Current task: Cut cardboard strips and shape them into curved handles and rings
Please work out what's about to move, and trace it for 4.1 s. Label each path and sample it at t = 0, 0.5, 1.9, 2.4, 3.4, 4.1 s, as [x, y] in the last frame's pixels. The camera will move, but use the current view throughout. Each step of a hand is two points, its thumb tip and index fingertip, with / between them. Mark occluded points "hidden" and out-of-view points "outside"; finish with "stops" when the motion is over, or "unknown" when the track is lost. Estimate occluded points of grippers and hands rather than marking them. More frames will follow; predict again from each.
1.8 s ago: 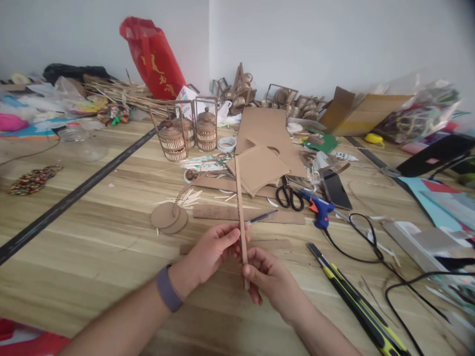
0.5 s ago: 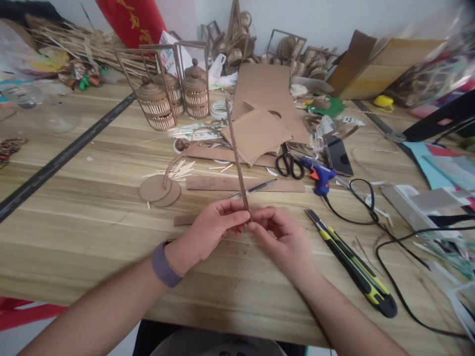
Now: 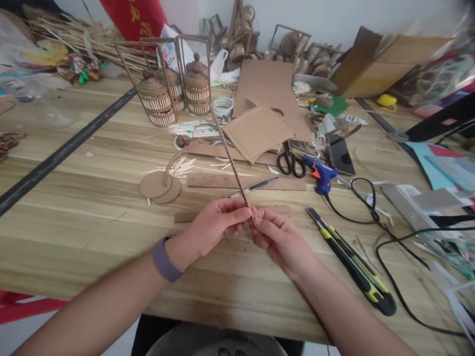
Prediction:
thin corrugated cardboard strip: [234, 168] [226, 151] [232, 156] [252, 167] [248, 177] [280, 178]
left hand: [258, 212]/[255, 216] [254, 211]/[248, 217] [255, 213]/[249, 219] [256, 214]/[251, 224] [247, 221]/[245, 232] [244, 215]/[243, 227]

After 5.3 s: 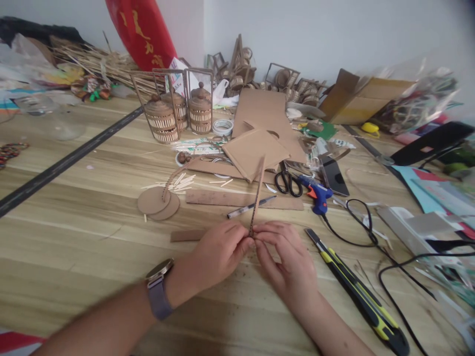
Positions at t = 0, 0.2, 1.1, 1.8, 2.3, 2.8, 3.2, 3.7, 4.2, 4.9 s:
thin corrugated cardboard strip: [257, 201] [255, 202] [261, 204] [263, 205] [264, 206] [260, 207] [259, 211] [259, 215] stops
left hand: [254, 238]/[247, 249] [251, 239]/[248, 250] [247, 239]/[243, 254] [254, 236]/[249, 252] [250, 237]/[248, 256] [254, 236]/[255, 246] [252, 236]/[248, 252] [255, 239]/[252, 255] [256, 238]/[254, 254] [255, 244]/[252, 264]
right hand: [258, 240]/[253, 242] [261, 240]/[256, 243] [258, 241]/[255, 245] [254, 242]/[253, 240] [262, 237]/[261, 240] [259, 238]/[256, 238] [261, 238]/[256, 236] [270, 237]/[267, 238] [260, 242]/[255, 243] [269, 238]/[270, 238]

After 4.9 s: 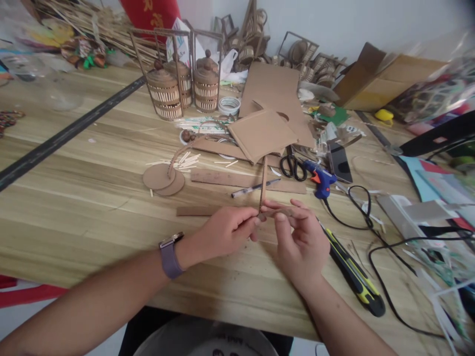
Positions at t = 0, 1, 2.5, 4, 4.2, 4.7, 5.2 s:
thin corrugated cardboard strip: [263, 195] [264, 199] [259, 198] [260, 203] [256, 201] [260, 201] [256, 205]
right hand: [274, 215]/[275, 215] [275, 213]/[271, 216] [260, 217]/[257, 217] [276, 213]/[275, 217] [266, 220]/[264, 220] [263, 217]/[263, 224] [269, 218]/[269, 222]

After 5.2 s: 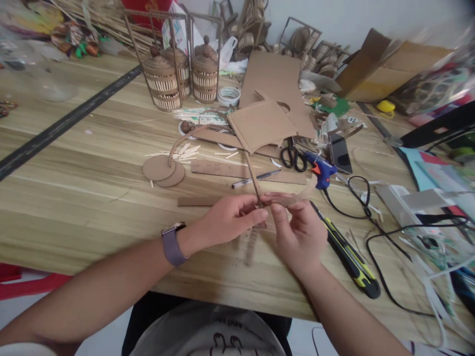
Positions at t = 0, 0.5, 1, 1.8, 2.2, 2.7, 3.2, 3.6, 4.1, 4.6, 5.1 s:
thin corrugated cardboard strip: [258, 194] [261, 189] [261, 195] [262, 185] [241, 159] [255, 176] [254, 176] [256, 178] [258, 182] stops
yellow and black utility knife: [344, 249] [344, 249] [344, 249] [344, 249] [344, 249] [330, 233] [271, 207] [275, 202] [274, 202] [271, 201] [272, 198]
left hand: [267, 211]/[265, 222] [262, 209]/[260, 224] [265, 211]/[260, 226] [259, 195]/[255, 210] [238, 171]/[243, 177] [253, 191]/[256, 187] [251, 185]/[255, 195] [249, 185]/[251, 200] [251, 188]/[254, 202] [249, 190]/[259, 191] [252, 190]/[262, 188]
right hand: [270, 206]/[270, 210] [264, 207]/[262, 207] [274, 203]/[271, 202] [270, 205]/[273, 192] [315, 193]/[315, 193] [306, 214]/[306, 212] [257, 209]/[256, 198] [263, 206]/[261, 191] [265, 204]/[258, 189] [266, 206]/[256, 197] [270, 202]/[257, 192]

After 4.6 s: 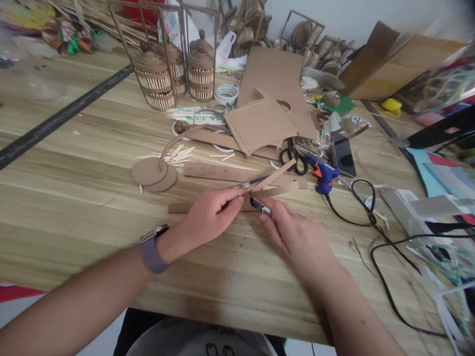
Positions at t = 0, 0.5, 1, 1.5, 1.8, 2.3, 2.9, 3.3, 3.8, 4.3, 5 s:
thin corrugated cardboard strip: [253, 190] [255, 188] [254, 188] [256, 193] [256, 192] [258, 193] [262, 193] [244, 180] [262, 196] [259, 203] [262, 206]
yellow and black utility knife: [266, 211] [266, 209] [263, 211] [266, 208] [266, 209] [264, 211] [280, 221] [265, 233] [268, 250] stops
left hand: [243, 197]/[254, 197] [246, 197]/[258, 195] [245, 198]/[253, 204] [250, 200]/[262, 195] [249, 199]/[259, 199] [249, 203]/[253, 213] [253, 204]/[257, 218] [240, 192]/[242, 204] [251, 210]/[253, 219] [254, 219]/[256, 227] [257, 222]/[266, 226]
right hand: [261, 214]/[252, 203] [266, 211]/[253, 198] [261, 215]/[251, 199] [266, 212]/[253, 197] [266, 214]/[255, 195] [263, 217]/[253, 197] [272, 211]/[257, 190] [253, 233]/[254, 228] [261, 214]/[264, 203] [263, 217]/[258, 218] [267, 217]/[264, 218]

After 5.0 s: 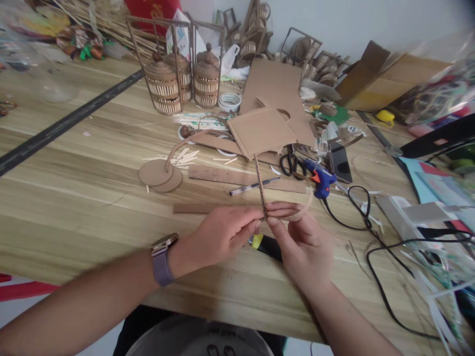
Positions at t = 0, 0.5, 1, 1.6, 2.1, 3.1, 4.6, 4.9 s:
left hand: [260, 222]/[268, 227] [261, 221]/[265, 226] [254, 220]/[253, 229] [252, 222]/[248, 232] [255, 216]/[250, 229] [253, 217]/[253, 231] [260, 220]/[252, 234] [255, 219]/[248, 236]

